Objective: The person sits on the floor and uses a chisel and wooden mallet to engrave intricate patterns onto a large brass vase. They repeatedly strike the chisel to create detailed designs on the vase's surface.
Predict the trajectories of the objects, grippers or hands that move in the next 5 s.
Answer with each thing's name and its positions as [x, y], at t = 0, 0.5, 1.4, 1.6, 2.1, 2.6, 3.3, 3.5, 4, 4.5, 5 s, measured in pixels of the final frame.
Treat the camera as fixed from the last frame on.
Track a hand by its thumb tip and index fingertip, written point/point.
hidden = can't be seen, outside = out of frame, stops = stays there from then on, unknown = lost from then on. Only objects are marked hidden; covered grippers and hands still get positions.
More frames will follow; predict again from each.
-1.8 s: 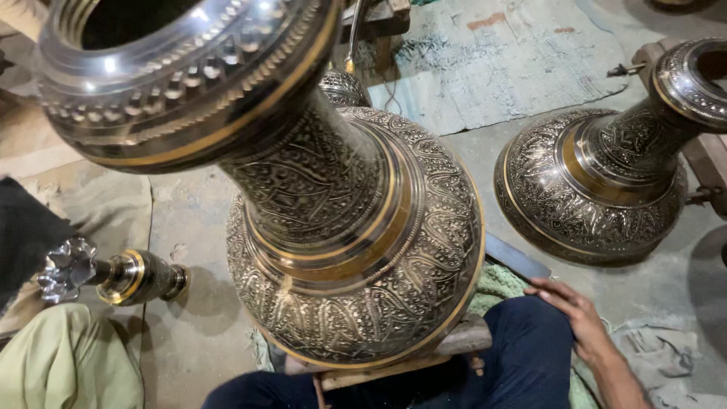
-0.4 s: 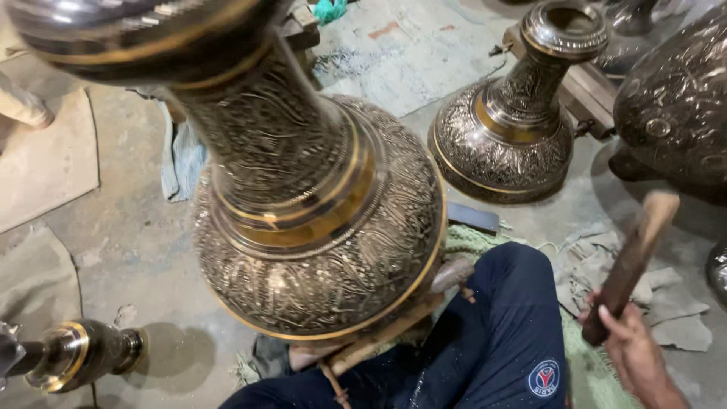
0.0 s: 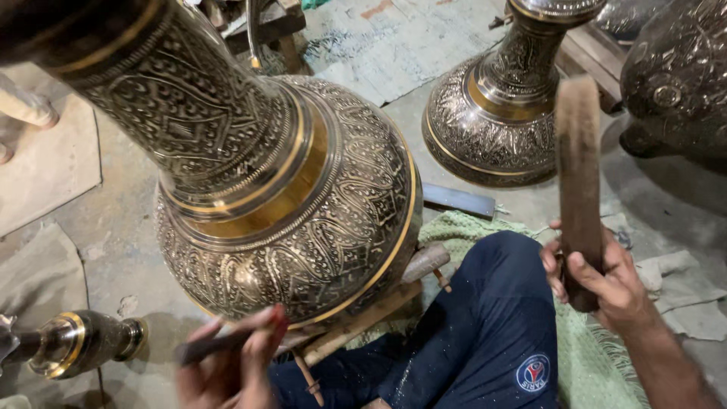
wooden mallet stick: [579, 193] [529, 181] [382, 292] [374, 292] [396, 268] [382, 267] [353, 289] [371, 308] [360, 323] [345, 285] [378, 325]
metal engraving chisel: hidden [335, 250] [348, 251] [353, 251] hidden hidden [335, 253] [339, 255] [332, 256] [335, 260] [339, 263]
right hand: [572, 263]/[558, 234] [577, 283]/[569, 235] [534, 266]/[518, 224] [540, 263]/[518, 219] [514, 259]/[504, 225] [513, 255]/[505, 224] [501, 236]/[498, 217] [502, 236]/[499, 217] [513, 256]/[507, 225] [509, 247]/[503, 214] [499, 251]/[497, 234]

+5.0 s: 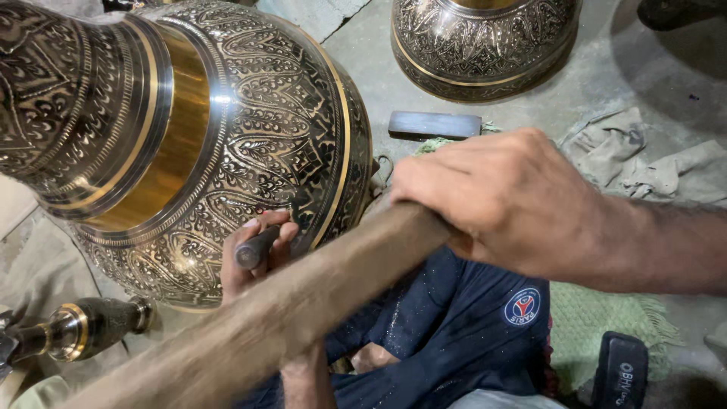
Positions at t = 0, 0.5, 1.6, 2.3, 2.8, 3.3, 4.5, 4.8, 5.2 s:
wooden mallet stick: [278, 312] [286, 308] [271, 201] [280, 316] [271, 293] [296, 269] [298, 171] [293, 236] [304, 231]
metal engraving chisel: [264, 241] [269, 234] [270, 241] [272, 236] [278, 230] [279, 231] [277, 229] hidden hidden
left hand: [273, 242]/[258, 224] [278, 235]/[261, 212] [278, 231]/[269, 230] [287, 234]/[269, 217] [293, 232]/[271, 218] [292, 229]/[284, 214] [271, 225]/[265, 212] [279, 242]/[272, 239] [279, 246]/[279, 248]
right hand: [426, 209]/[414, 191] [436, 204]/[417, 177] [436, 198]/[427, 164] [423, 203]/[410, 186] [430, 194]/[418, 179] [436, 182]/[418, 172] [430, 193]/[409, 148] [429, 201]/[410, 184] [423, 200]/[406, 180]

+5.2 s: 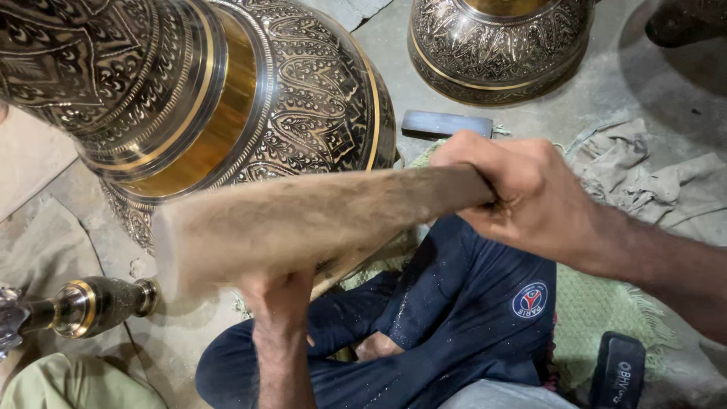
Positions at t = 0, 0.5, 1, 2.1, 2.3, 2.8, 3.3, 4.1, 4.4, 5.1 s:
wooden mallet stick: [329, 216] [359, 229] [374, 187] [347, 216] [336, 206] [355, 208] [382, 251] [449, 94] [504, 136] [241, 344]
metal engraving chisel: hidden hidden hidden hidden hidden hidden [324, 210] [223, 265] [269, 258] [267, 254]
left hand: [296, 234]/[296, 236] [300, 233]/[298, 233] [297, 223]/[291, 212] [299, 234]/[297, 231] [304, 245]/[296, 238] [302, 239]/[303, 226] [312, 234]/[307, 208] [250, 248]/[209, 249] [282, 246]/[241, 253] [284, 246]/[251, 242]
right hand: [446, 192]/[433, 171] [455, 189]/[438, 164] [471, 177]/[462, 162] [443, 189]/[436, 176] [446, 187]/[439, 170] [457, 171]/[440, 155] [455, 168]/[447, 162] [481, 177]/[488, 156] [525, 191]/[542, 161] [438, 281]/[388, 226]

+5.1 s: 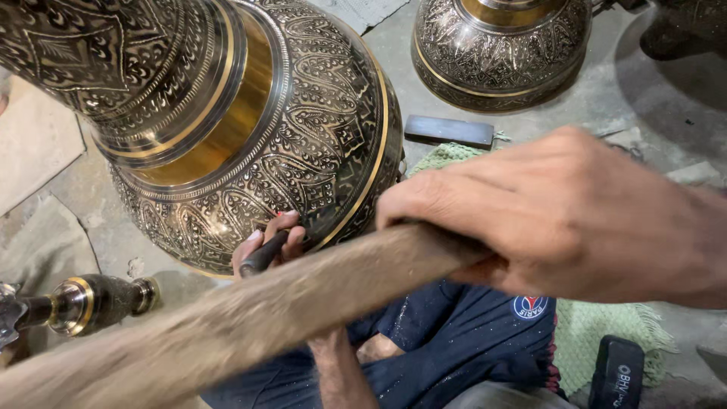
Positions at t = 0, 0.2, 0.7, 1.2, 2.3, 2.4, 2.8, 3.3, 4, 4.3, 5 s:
wooden mallet stick: [256, 324] [246, 316] [285, 273] [285, 305] [321, 167] [365, 134] [413, 167] [362, 195] [336, 271] [348, 232] [367, 197]
metal engraving chisel: [273, 248] [274, 246] [278, 242] [276, 251] [239, 239] [273, 221] [328, 216] hidden hidden hidden [222, 255]
left hand: [289, 241]/[256, 236] [290, 251]/[256, 242] [297, 230]/[258, 239] [300, 237]/[256, 244] [265, 230]/[229, 223] [290, 224]/[260, 206] [311, 224]/[316, 191] [298, 227]/[302, 218] [297, 235]/[302, 230] [317, 238]/[315, 215] [258, 231]/[218, 230]
right hand: [447, 266]/[400, 209] [428, 251]/[392, 207] [394, 223]/[404, 201] [418, 215]/[423, 194] [441, 223]/[458, 187] [453, 238]/[463, 190] [500, 243]/[495, 198] [476, 223]/[478, 204] [478, 219]/[474, 200] [472, 215]/[469, 194] [467, 215]/[469, 185]

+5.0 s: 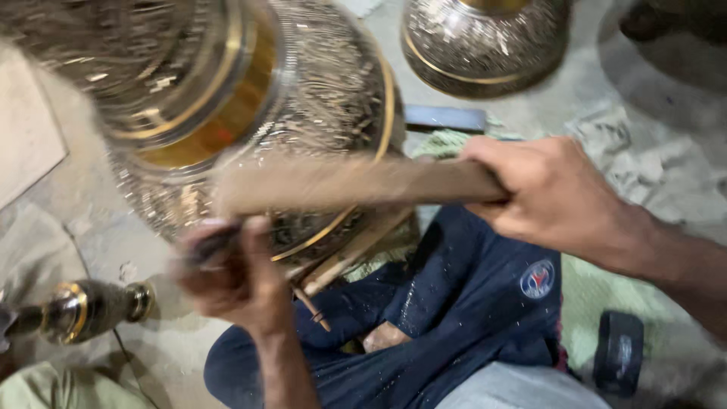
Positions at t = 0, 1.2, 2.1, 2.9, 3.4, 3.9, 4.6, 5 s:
wooden mallet stick: [363, 184] [204, 319] [237, 257] [231, 282] [232, 283] [237, 296] [271, 298] [261, 243]
metal engraving chisel: [218, 243] [272, 234] hidden hidden [283, 230] stops
left hand: [254, 219]/[214, 217] [301, 228]/[261, 221] [307, 241]/[259, 221] [302, 239]/[273, 224] [307, 234]/[277, 229] [272, 247]/[270, 220] [291, 242]/[267, 224] [274, 243]/[260, 224]
right hand: [463, 199]/[465, 169] [326, 196]/[314, 170] [325, 173]/[339, 149] [341, 171]/[344, 146] [346, 195]/[346, 171] [369, 174]/[385, 165] [374, 172]/[381, 163] [375, 164]/[381, 150]

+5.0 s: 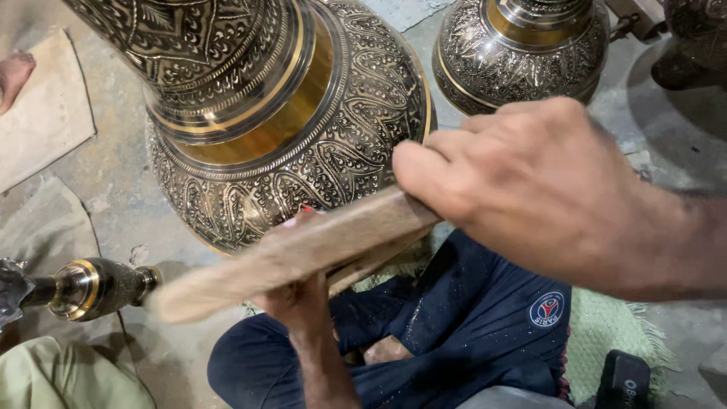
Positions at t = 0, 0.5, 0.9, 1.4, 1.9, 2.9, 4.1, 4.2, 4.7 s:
wooden mallet stick: [301, 252] [268, 297] [284, 291] [301, 270] [326, 310] [358, 137] [280, 269] [271, 335] [283, 316]
metal engraving chisel: [304, 241] [303, 238] [299, 244] [302, 246] [306, 248] [261, 253] [288, 252] stops
left hand: [298, 250]/[286, 230] [321, 241]/[293, 234] [324, 253]/[293, 236] [318, 241]/[300, 238] [318, 235]/[294, 231] [288, 247]/[256, 237] [317, 250]/[293, 226] [314, 251]/[292, 227] [317, 255]/[303, 235]
right hand: [418, 184]/[429, 173] [384, 221]/[397, 203] [383, 201]/[403, 191] [394, 192]/[414, 185] [403, 196]/[421, 186] [454, 189]/[430, 131] [434, 179]/[377, 148] [430, 184]/[377, 153] [390, 176]/[364, 150]

